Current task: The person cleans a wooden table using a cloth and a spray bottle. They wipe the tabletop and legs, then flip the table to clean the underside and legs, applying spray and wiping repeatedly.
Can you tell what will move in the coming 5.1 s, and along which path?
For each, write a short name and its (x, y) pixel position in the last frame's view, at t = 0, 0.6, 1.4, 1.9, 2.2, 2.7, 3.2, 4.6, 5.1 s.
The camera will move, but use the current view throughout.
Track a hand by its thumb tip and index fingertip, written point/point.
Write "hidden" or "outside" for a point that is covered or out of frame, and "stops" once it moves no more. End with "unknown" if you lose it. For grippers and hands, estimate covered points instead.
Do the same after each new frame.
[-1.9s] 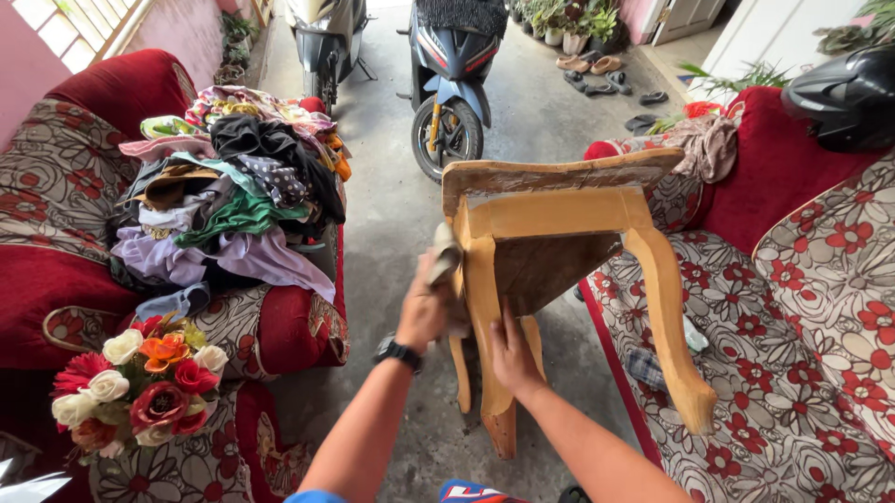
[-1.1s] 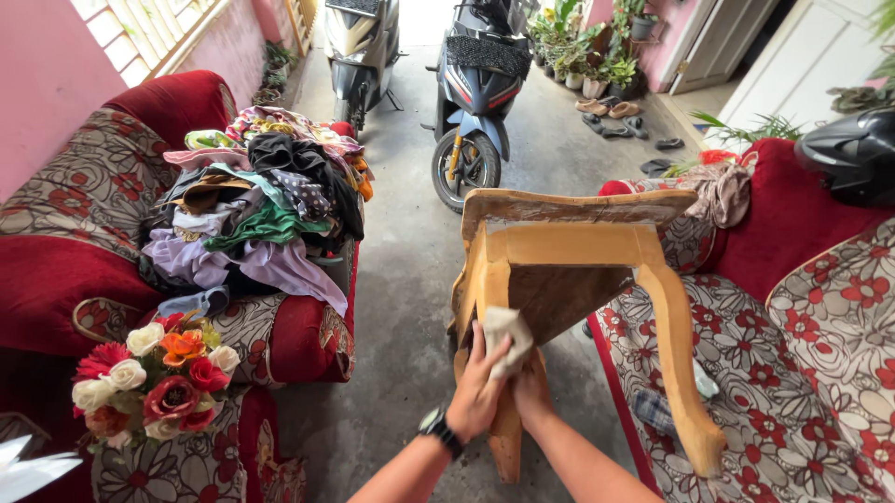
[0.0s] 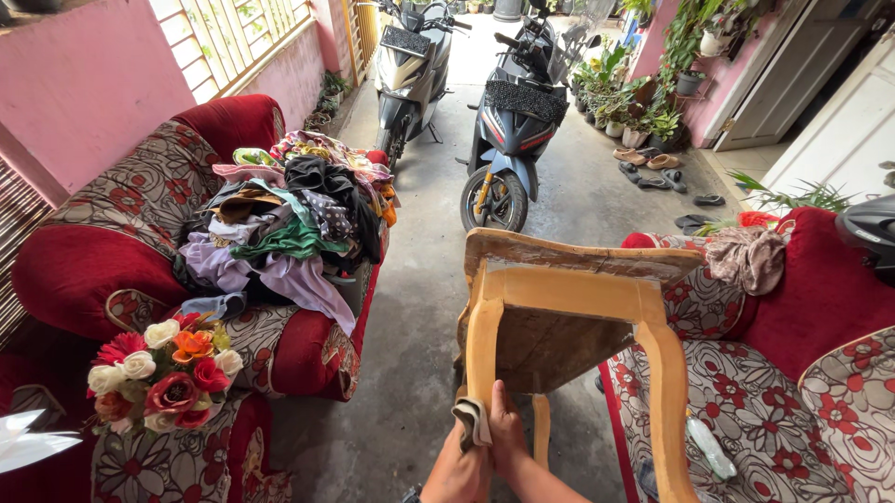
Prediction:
beige cleaning cloth: (471, 422) (505, 277) (489, 412) (501, 348) (490, 350) (501, 439) (493, 315) (489, 422) (497, 329)
left hand: (484, 435)/(486, 404) (504, 295)/(494, 266) (477, 459)/(474, 411) (494, 349)/(467, 302) (484, 356)/(452, 315) (490, 451)/(467, 386) (493, 320)/(451, 275) (499, 432)/(474, 374) (493, 323)/(459, 298)
right hand: (502, 383)/(484, 385) (501, 386)/(488, 388) (466, 410)/(471, 397) (491, 394)/(476, 396) (492, 394)/(481, 393) (485, 444)/(476, 436) (461, 479)/(455, 461) (434, 499)/(438, 465) outside/(462, 457)

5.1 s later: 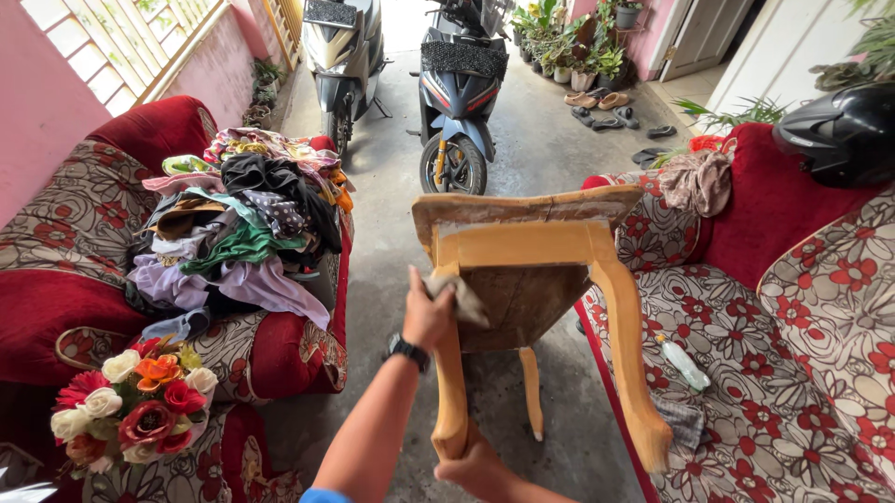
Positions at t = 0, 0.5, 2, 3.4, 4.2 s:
beige cleaning cloth: (457, 293) (467, 397) (422, 341) (493, 321) (537, 240)
left hand: (451, 288)/(416, 269) (462, 391)/(433, 348) (453, 377)/(452, 340) (506, 377)/(493, 316) (466, 310)/(442, 273)
right hand: (440, 466)/(443, 421) (448, 474)/(440, 422) (421, 451)/(417, 411) (504, 350)/(501, 336) (485, 260)/(491, 240)

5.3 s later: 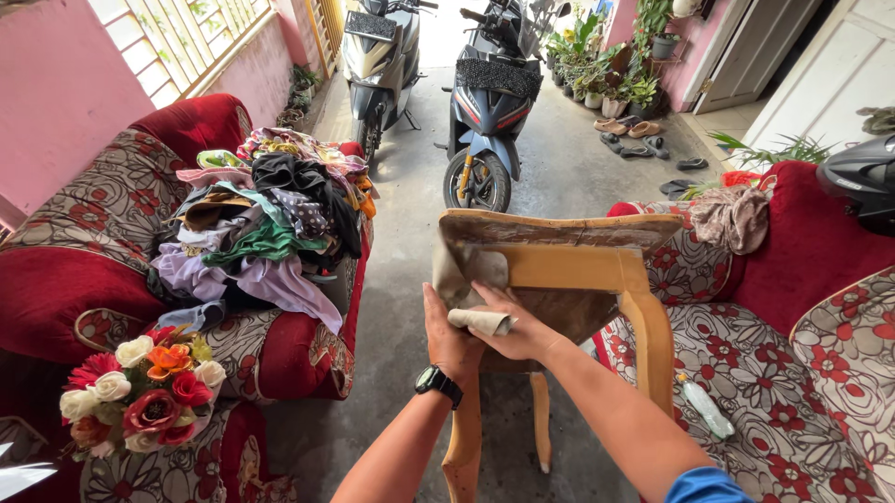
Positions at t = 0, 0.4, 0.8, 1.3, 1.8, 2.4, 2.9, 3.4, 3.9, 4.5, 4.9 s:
beige cleaning cloth: (468, 284) (465, 278) (442, 321) (427, 324) (449, 338) (451, 297) (581, 270) (630, 268) (501, 274) (672, 388) (678, 457)
left hand: (490, 324)/(423, 284) (486, 351)/(421, 309) (484, 356)/(469, 330) (484, 365)/(465, 343) (487, 365)/(474, 347) (483, 360)/(457, 326) (482, 361)/(464, 331) (481, 363)/(456, 325) (481, 362)/(449, 323) (483, 364)/(440, 322) (495, 340)/(461, 297)
right hand: (473, 330)/(460, 318) (451, 306)/(450, 280) (452, 356)/(434, 338) (414, 356)/(421, 339) (446, 358)/(450, 345) (447, 312)/(451, 271) (597, 290)/(598, 250) (622, 285)/(652, 265) (520, 284)/(514, 259) (691, 376)/(662, 395) (689, 453)/(670, 448)

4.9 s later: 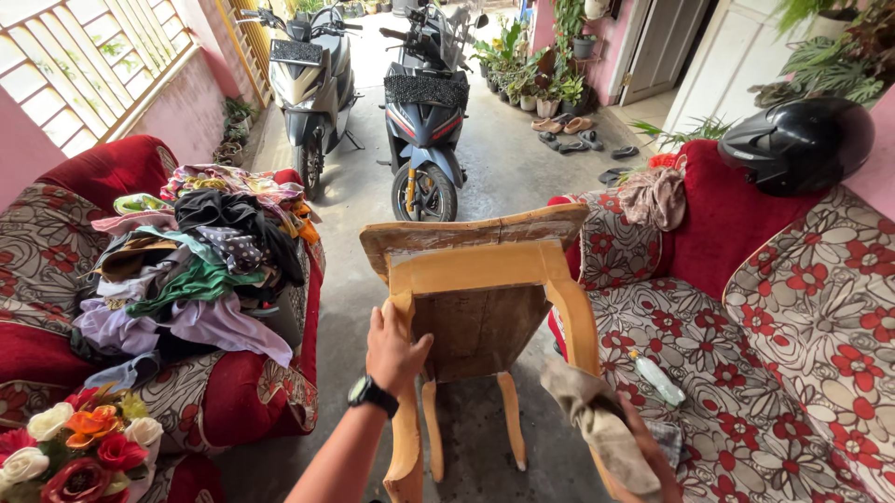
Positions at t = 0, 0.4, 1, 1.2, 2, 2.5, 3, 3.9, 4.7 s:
beige cleaning cloth: (598, 419) (564, 298) (574, 356) (589, 426) (531, 264) (388, 279) (599, 274) (571, 290) (586, 364)
left hand: (427, 340)/(391, 304) (425, 334)/(390, 295) (420, 335)/(393, 297) (423, 334)/(393, 296) (420, 334)/(392, 296) (415, 328)/(374, 294) (420, 331)/(382, 296) stops
right hand: (607, 414)/(592, 412) (565, 305)/(572, 290) (560, 361)/(574, 322) (597, 454)/(607, 408) (509, 275)/(522, 272) (411, 305)/(407, 265) (593, 290)/(586, 276) (562, 301)/(565, 304) (594, 379)/(594, 368)

